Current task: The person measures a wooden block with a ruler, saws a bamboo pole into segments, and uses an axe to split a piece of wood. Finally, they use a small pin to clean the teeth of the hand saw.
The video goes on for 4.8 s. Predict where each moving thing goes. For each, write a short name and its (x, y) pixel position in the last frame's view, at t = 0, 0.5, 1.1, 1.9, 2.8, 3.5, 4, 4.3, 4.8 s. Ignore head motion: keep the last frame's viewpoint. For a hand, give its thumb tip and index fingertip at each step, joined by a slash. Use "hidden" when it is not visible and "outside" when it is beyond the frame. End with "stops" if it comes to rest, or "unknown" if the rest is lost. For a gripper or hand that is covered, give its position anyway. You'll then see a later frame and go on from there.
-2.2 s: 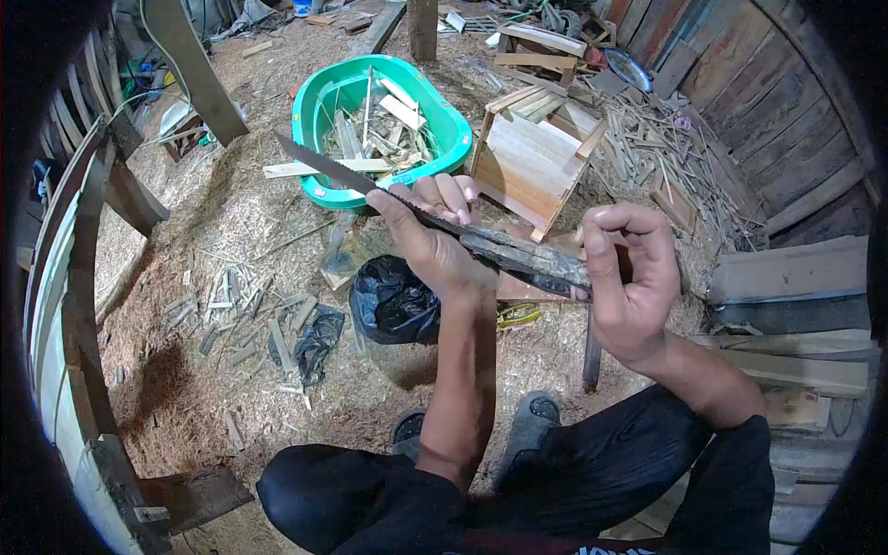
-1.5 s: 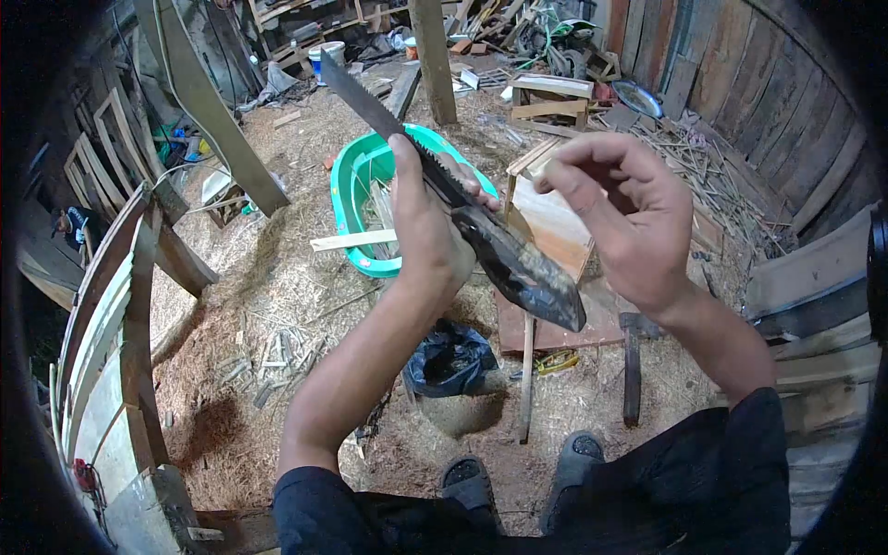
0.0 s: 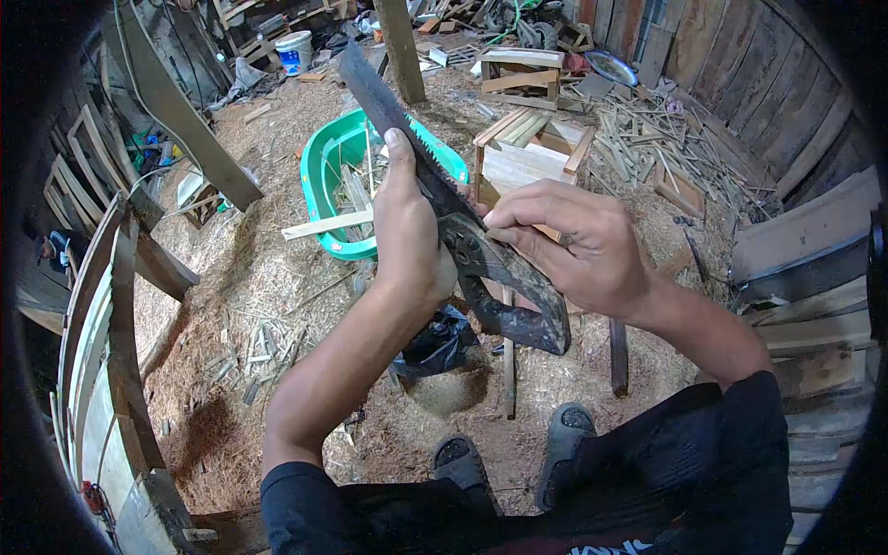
hand saw with black handle: (447, 205) (441, 200) (452, 199) (455, 205) (441, 199) (455, 207) (465, 204) (462, 206) (469, 226)
left hand: (389, 136)/(438, 166) (386, 134)/(436, 162) (405, 137)/(448, 167) (403, 142)/(441, 156) (383, 146)/(426, 147) (406, 150)/(442, 165) (421, 151)/(456, 169) (417, 149)/(449, 167) (441, 156)/(462, 183)
right hand: (510, 236)/(499, 218) (507, 227)/(496, 212) (505, 234)/(490, 226) (508, 223)/(496, 222) (495, 258)/(495, 248) (510, 235)/(515, 226) (511, 234)/(516, 224) (510, 240)/(511, 228) (507, 261)/(513, 249)

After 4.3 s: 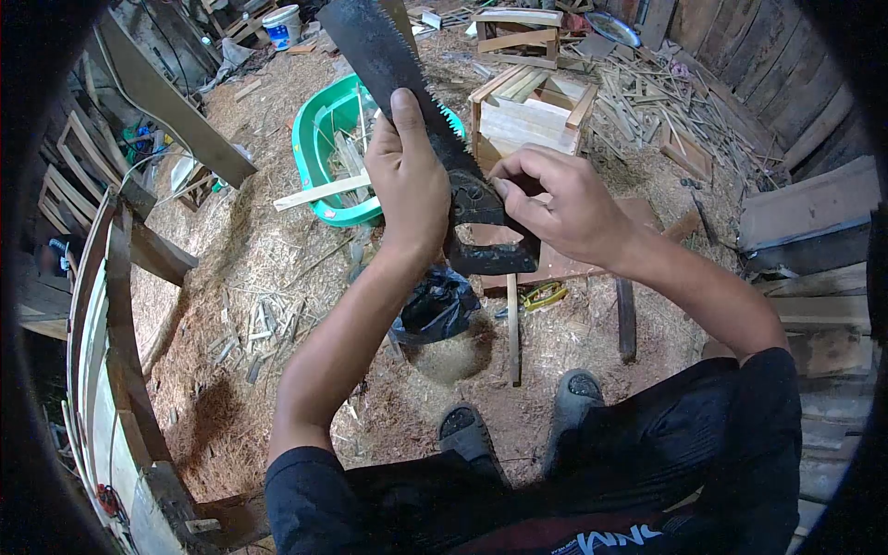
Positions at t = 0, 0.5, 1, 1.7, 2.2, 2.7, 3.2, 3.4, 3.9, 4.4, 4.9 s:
hand saw with black handle: (451, 155) (462, 178) (442, 154) (441, 148) (440, 118) (429, 159) (386, 140) (388, 142) (380, 141) (374, 67) (373, 20)
small thin pin: (490, 180) hidden hidden hidden hidden hidden hidden (530, 178) hidden hidden hidden
left hand: (397, 95)/(436, 114) (426, 102)/(452, 131) (379, 77)/(421, 105) (372, 90)/(420, 104) (458, 124)/(463, 123) (412, 140)/(430, 136) (283, 83)/(354, 117) (281, 84)/(359, 121) (282, 83)/(353, 128) (267, 1)/(335, 29) outside
right hand: (508, 193)/(509, 179) (505, 216)/(512, 202) (502, 194)/(503, 181) (502, 174)/(507, 166) (510, 149)/(517, 144) (553, 115)/(540, 120) (539, 159)/(538, 152) (548, 172)/(543, 166) (549, 170)/(546, 162) (585, 71)/(557, 82) (611, 42)/(599, 57)

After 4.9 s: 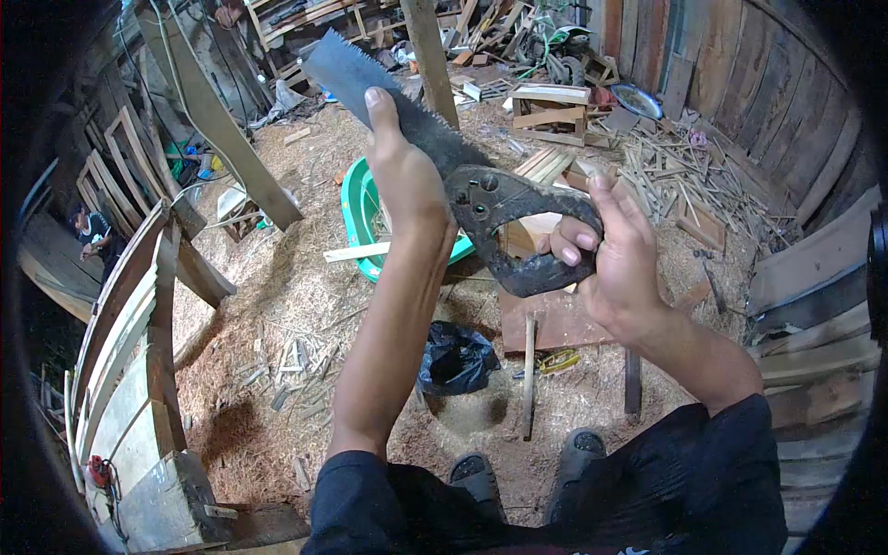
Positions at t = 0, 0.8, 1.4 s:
hand saw with black handle: (447, 155) (439, 169) (437, 192)
left hand: (373, 92)/(422, 107) (386, 138)/(462, 169) (386, 164)/(467, 214)
right hand: (599, 174)/(589, 186) (560, 212)/(557, 210) (521, 261)/(521, 243)

